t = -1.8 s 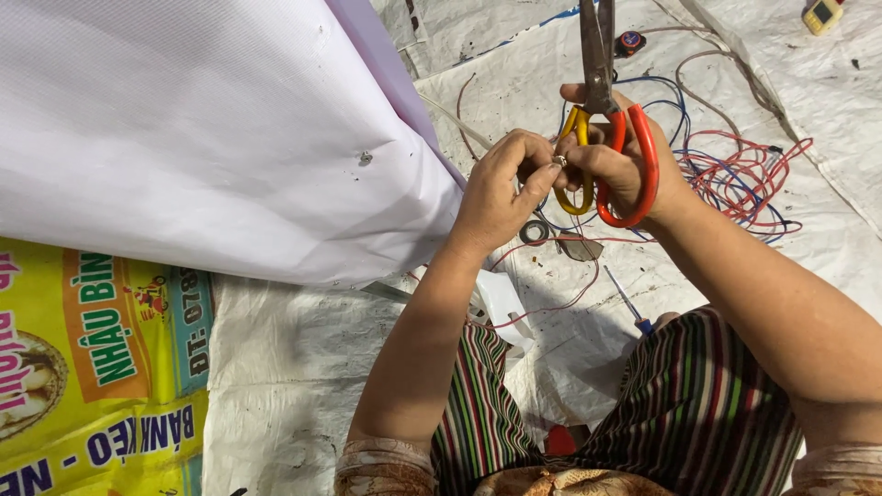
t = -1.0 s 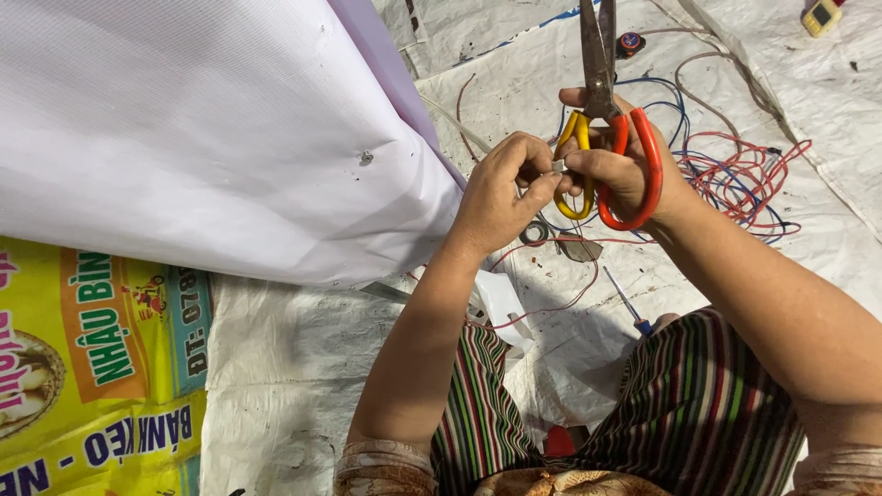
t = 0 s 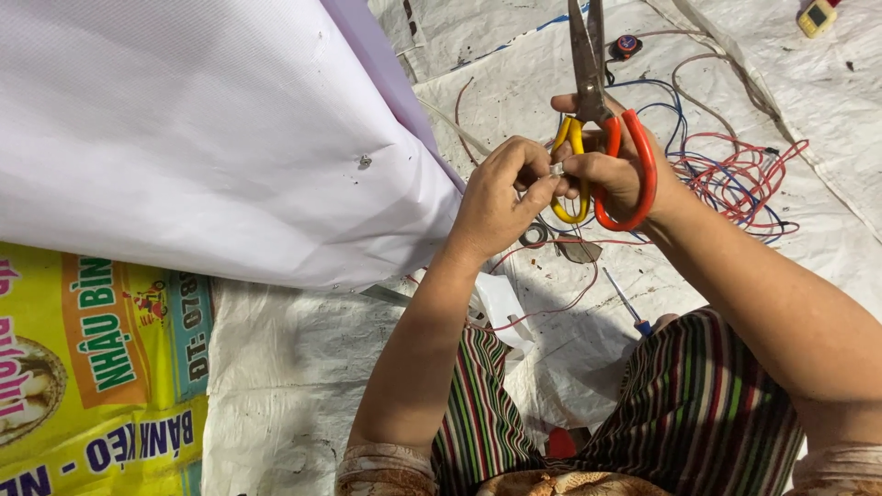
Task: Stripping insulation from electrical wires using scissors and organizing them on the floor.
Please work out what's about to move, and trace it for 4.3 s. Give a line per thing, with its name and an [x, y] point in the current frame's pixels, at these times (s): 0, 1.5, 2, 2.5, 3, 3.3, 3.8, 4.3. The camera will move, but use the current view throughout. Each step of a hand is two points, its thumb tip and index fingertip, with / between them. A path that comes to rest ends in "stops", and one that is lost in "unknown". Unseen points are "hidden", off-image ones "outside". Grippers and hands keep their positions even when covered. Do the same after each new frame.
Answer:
scissors with red and yellow handles: [591, 112] [610, 105] [573, 175] [568, 179] [567, 185] [563, 188] [580, 165] [572, 141]
flat white electrical strip: [557, 168] [541, 149] [499, 152] [479, 140] [477, 136] [481, 135] [513, 165] [523, 148]
left hand: [550, 180]/[542, 177] [514, 141]/[531, 141] [483, 143]/[482, 138] [492, 141]/[486, 141] [501, 148]/[496, 144] [502, 148]/[503, 149] [513, 150]/[502, 152] [547, 158]/[539, 159]
right hand: [573, 169]/[558, 102] [582, 154]/[579, 93] [600, 202]/[568, 138] [579, 196]/[564, 132] [579, 199]/[560, 136] [568, 196]/[556, 140] [568, 203]/[570, 133] [557, 180]/[555, 139]

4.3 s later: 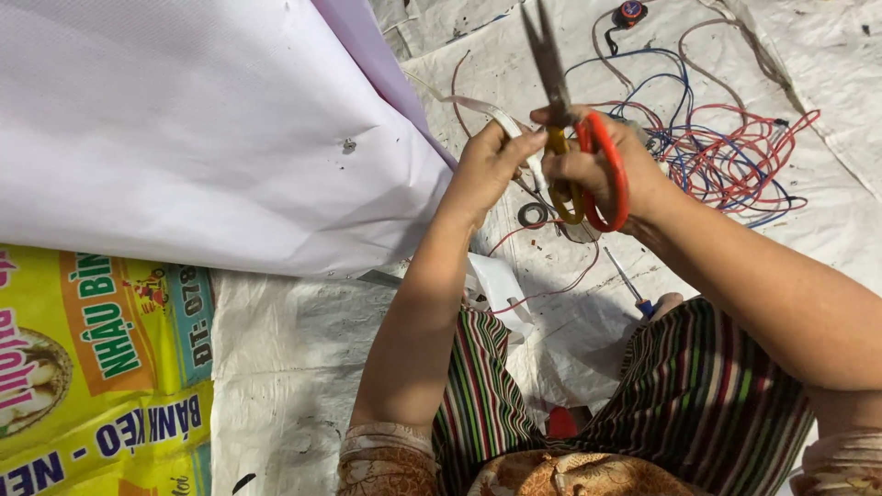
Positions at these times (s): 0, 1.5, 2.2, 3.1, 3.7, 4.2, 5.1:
scissors with red and yellow handles: [562, 121] [569, 137] [566, 142] [566, 161] [571, 163] [563, 146] [561, 144]
flat white electrical strip: [513, 130] [499, 115] [484, 115] [466, 109] [477, 116] [473, 114] [471, 109]
left hand: [538, 140]/[530, 141] [511, 160]/[515, 145] [511, 153]/[512, 146] [507, 146]/[512, 140] [513, 149]/[517, 142] [506, 150]/[511, 138] [502, 148]/[506, 136]
right hand: [547, 162]/[545, 120] [565, 193]/[563, 95] [562, 191]/[560, 107] [558, 198]/[555, 130] [570, 227]/[565, 123] [557, 201]/[563, 109] [555, 195]/[564, 104]

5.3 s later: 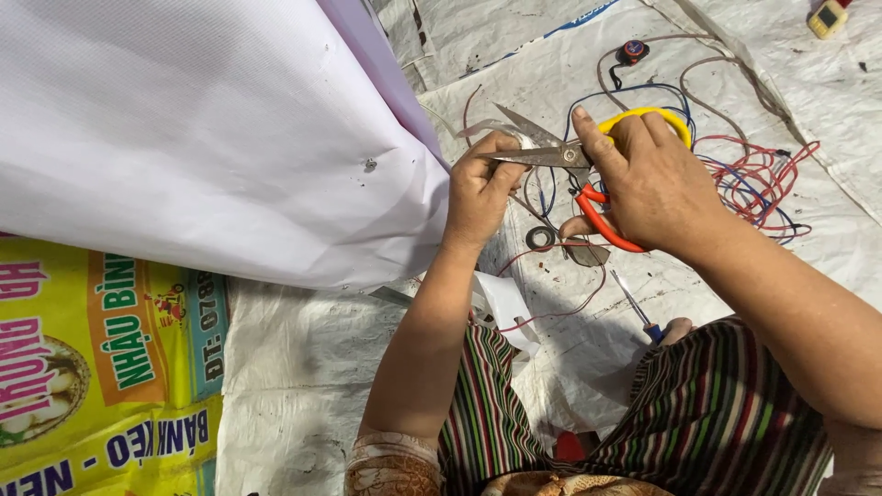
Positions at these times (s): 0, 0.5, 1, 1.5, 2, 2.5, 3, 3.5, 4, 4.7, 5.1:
scissors with red and yellow handles: [573, 156] [575, 162] [574, 161] [574, 160] [569, 168] [572, 161] [572, 161] [572, 165] [572, 173] [580, 176] [566, 166]
flat white electrical strip: [499, 127] [495, 127] [497, 129] [497, 131] [484, 135] [492, 133] [492, 134] [488, 132] [483, 135] [516, 142] [502, 136]
left hand: [517, 165]/[522, 152] [517, 165]/[521, 154] [517, 165]/[522, 153] [524, 163]/[523, 172] [517, 161]/[518, 164] [519, 161]/[522, 162] [522, 160]/[522, 163] [519, 161]/[520, 164] [517, 162]/[520, 163] [522, 154]/[522, 162] [512, 153]/[515, 154]
right hand: [593, 177]/[579, 114] [568, 206]/[577, 119] [562, 221]/[578, 116] [561, 217]/[572, 119] [562, 221]/[569, 141] [557, 229]/[572, 125] [567, 207]/[561, 131] [570, 206]/[567, 140] [566, 223]/[565, 148] [570, 212]/[564, 155] [559, 211]/[562, 145]

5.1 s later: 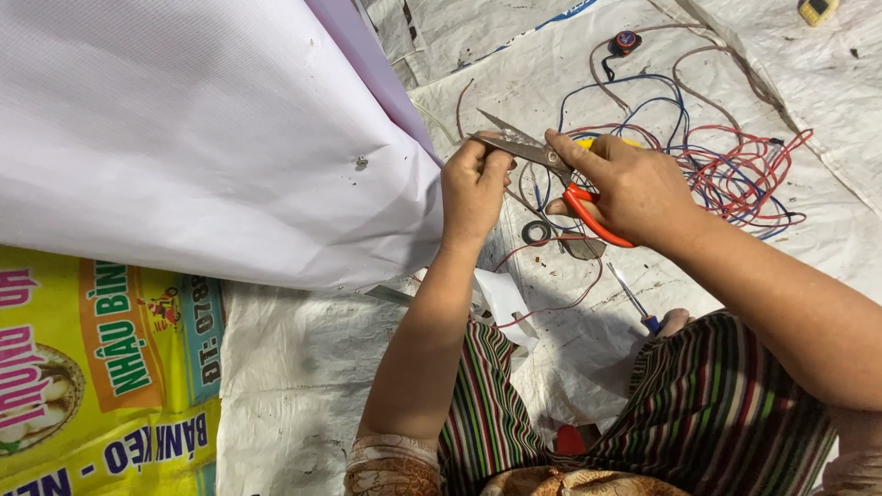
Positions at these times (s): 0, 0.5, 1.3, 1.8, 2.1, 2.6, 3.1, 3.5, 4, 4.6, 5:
scissors with red and yellow handles: [558, 163] [564, 161] [567, 173] [566, 173] [563, 171] [565, 162] [589, 114] [570, 107] [580, 93] [573, 140] [571, 151]
flat white electrical strip: [493, 134] [490, 130] [497, 137] [499, 137] [499, 135] [482, 138] [522, 139] [522, 139] [518, 135] [484, 123] [498, 128]
left hand: [503, 151]/[507, 152] [509, 152]/[513, 151] [511, 148]/[515, 156] [511, 148]/[513, 161] [510, 146]/[513, 159] [525, 153]/[529, 158] [542, 170]/[548, 170] [553, 183]/[550, 179] [554, 171]/[552, 165] [516, 157]/[511, 145] [521, 170]/[519, 152]
right hand: [553, 207]/[554, 141] [558, 209]/[559, 136] [555, 211]/[551, 146] [556, 207]/[554, 150] [555, 209]/[556, 151] [560, 211]/[563, 137] [571, 158]/[565, 118] [562, 148]/[546, 105] [554, 143]/[553, 89] [566, 191]/[567, 106] [579, 178]/[565, 115]

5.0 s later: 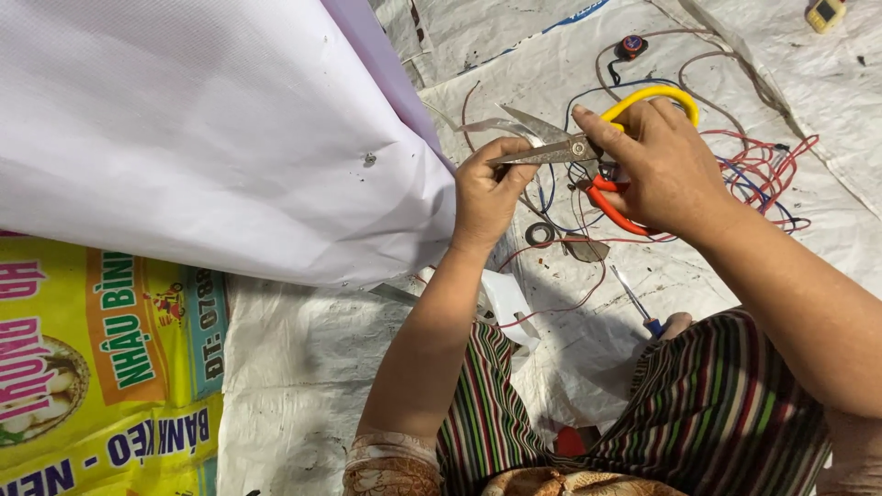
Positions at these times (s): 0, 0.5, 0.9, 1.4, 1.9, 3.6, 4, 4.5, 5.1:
scissors with red and yellow handles: [583, 149] [581, 150] [600, 152] [606, 126] [744, 212] [667, 273] stops
flat white electrical strip: [507, 125] [497, 122] [513, 125] [509, 229] stops
white banner-covered sign frame: [238, 138] [238, 138] [238, 138] [238, 138] [264, 175] [406, 164] [358, 167] [325, 228] [325, 228]
small white plastic bag of hardware: [506, 299] [506, 299] [506, 299] [506, 299] [506, 299] [506, 299] [506, 299] [506, 299] [497, 325]
left hand: [531, 167]/[530, 149] [530, 166]/[527, 149] [539, 150]/[537, 151] [523, 157]/[510, 157] [406, 147]/[378, 111] [368, 171]/[358, 170] [355, 184]/[364, 197] [319, 401]/[318, 387] [320, 404]/[333, 399]
right hand: [590, 177]/[578, 112] [599, 179]/[574, 116] [573, 187]/[574, 118] [603, 155]/[606, 109] [729, 218]/[732, 183] [642, 315]/[665, 291] [568, 303]/[566, 285] [637, 281]/[628, 263] [504, 316]/[492, 317]

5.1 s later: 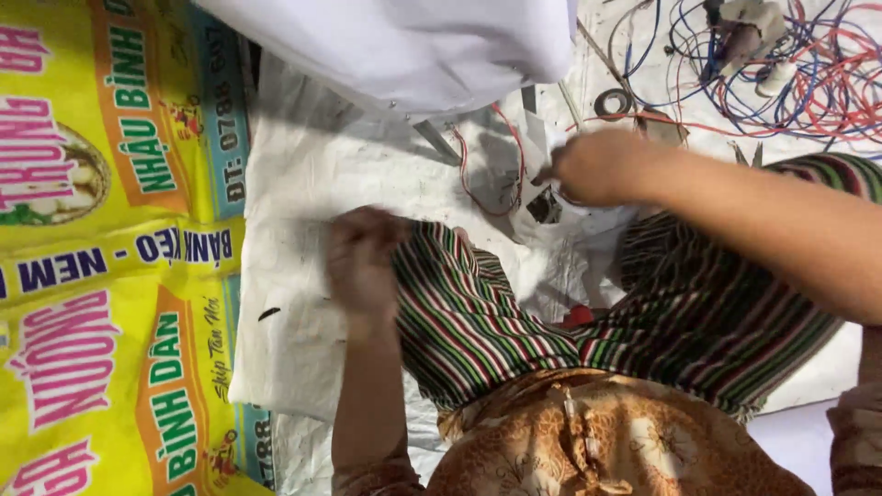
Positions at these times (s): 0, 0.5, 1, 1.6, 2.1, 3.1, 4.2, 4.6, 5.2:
white banner-covered sign frame: [407, 48] [407, 48] [407, 48] [369, 5] [377, 14] outside outside outside outside
small white plastic bag of hardware: [549, 201] [539, 172] [537, 185] [539, 197] stops
left hand: [378, 226]/[392, 223] [551, 196]/[559, 198] [536, 203]/[535, 209] [579, 261]/[589, 263] [578, 259]/[583, 263] [576, 267]/[580, 262] [563, 272]/[576, 264] [582, 258]/[586, 239] [496, 198]/[499, 168]
right hand: [569, 180]/[554, 183] [571, 202]/[578, 202] [557, 198]/[563, 197] [520, 71]/[520, 79] [522, 70]/[521, 77] [521, 71]/[512, 80] [532, 87]/[517, 93] [535, 64]/[525, 77] [696, 72]/[719, 52]

